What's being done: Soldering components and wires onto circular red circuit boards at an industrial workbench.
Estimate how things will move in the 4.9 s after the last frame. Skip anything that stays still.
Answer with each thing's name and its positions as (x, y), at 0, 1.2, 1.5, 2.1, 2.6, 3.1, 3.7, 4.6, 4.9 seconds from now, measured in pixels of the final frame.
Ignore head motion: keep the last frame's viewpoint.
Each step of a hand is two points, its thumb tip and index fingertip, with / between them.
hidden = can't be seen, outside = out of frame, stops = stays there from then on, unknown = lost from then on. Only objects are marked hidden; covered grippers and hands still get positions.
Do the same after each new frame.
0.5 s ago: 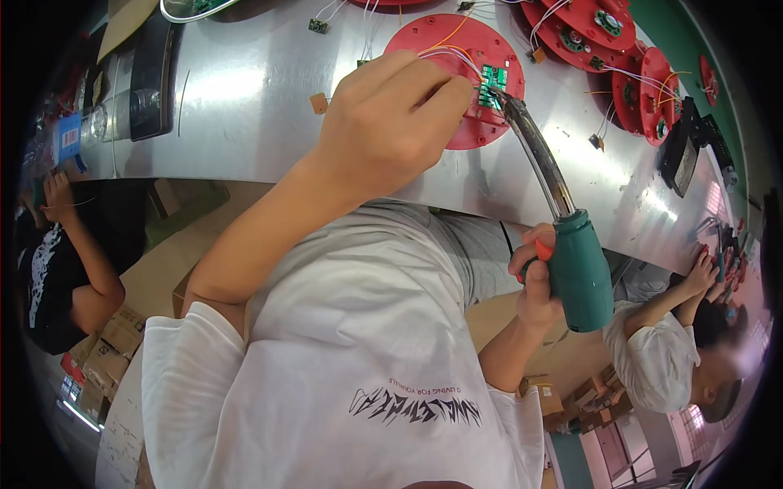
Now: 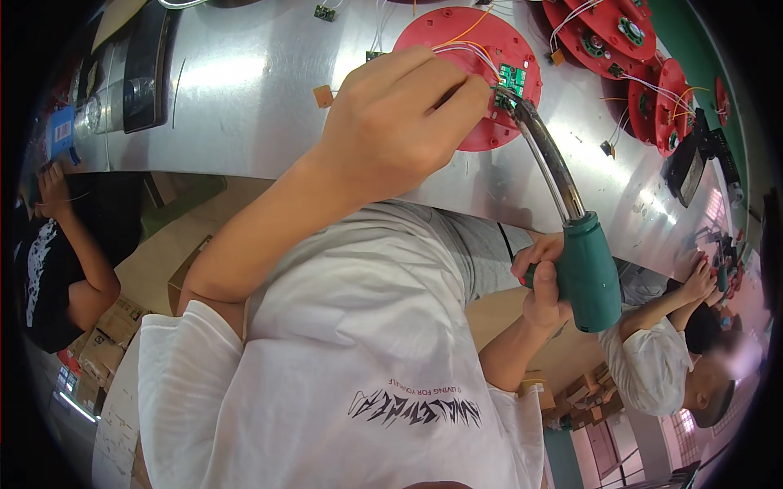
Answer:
green soldering gun: (582, 253) (588, 257) (585, 258) (626, 244) (635, 229) (631, 249) (629, 254) (635, 248) (633, 249)
red disc with circuit board: (471, 78) (471, 78) (471, 78) (471, 78) (495, 96) (576, 137) hidden hidden hidden
left hand: (453, 100)/(472, 87) (458, 102)/(474, 89) (458, 106)/(471, 90) (446, 108)/(466, 90) (454, 94)/(457, 81) (518, 123)/(513, 56) unknown
right hand: (543, 264)/(547, 239) (543, 273)/(551, 240) (545, 273)/(553, 239) (591, 250)/(594, 213) (610, 227)/(601, 203) (619, 244)/(610, 216) (610, 243)/(611, 218) (618, 234)/(609, 210) (615, 236)/(608, 210)

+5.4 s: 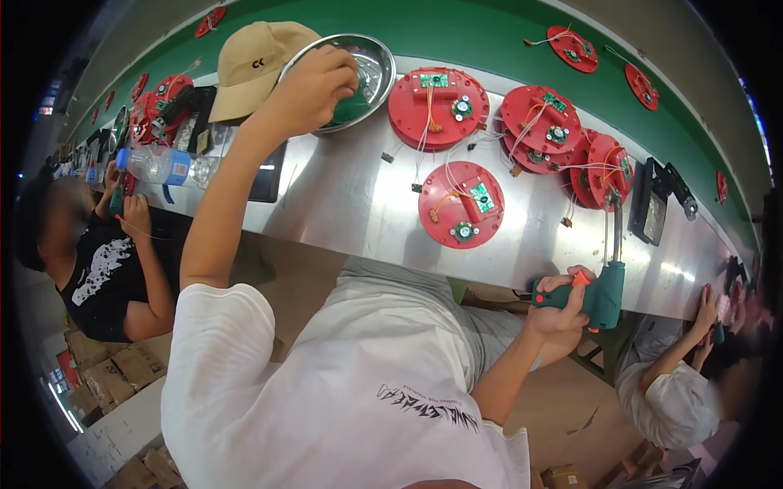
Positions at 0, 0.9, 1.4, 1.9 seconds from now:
green soldering gun: (604, 290) (559, 286) (566, 281) (590, 280)
left hand: (348, 92)/(352, 87) (460, 207)/(460, 203) stops
right hand: (584, 284)/(578, 268) (533, 302)/(538, 278) (536, 300)/(539, 279) (562, 295)/(562, 269)

